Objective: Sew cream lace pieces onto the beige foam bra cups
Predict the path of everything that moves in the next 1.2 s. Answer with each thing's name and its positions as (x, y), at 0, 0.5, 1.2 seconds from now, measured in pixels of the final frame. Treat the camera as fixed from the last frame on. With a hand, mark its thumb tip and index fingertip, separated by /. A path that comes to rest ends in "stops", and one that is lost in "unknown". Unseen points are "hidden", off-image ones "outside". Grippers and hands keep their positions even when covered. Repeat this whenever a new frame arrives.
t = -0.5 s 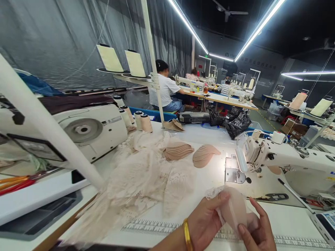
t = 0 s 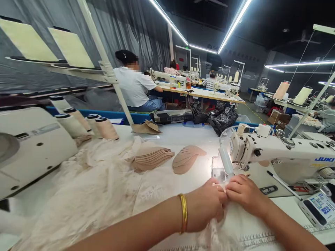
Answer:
beige foam bra cup with cream lace: (222, 218) (224, 207) (226, 206)
left hand: (205, 218)/(211, 228) (206, 205)/(219, 213) (208, 203)/(220, 211)
right hand: (230, 193)/(226, 201) (236, 185)/(226, 188) (238, 185)/(228, 187)

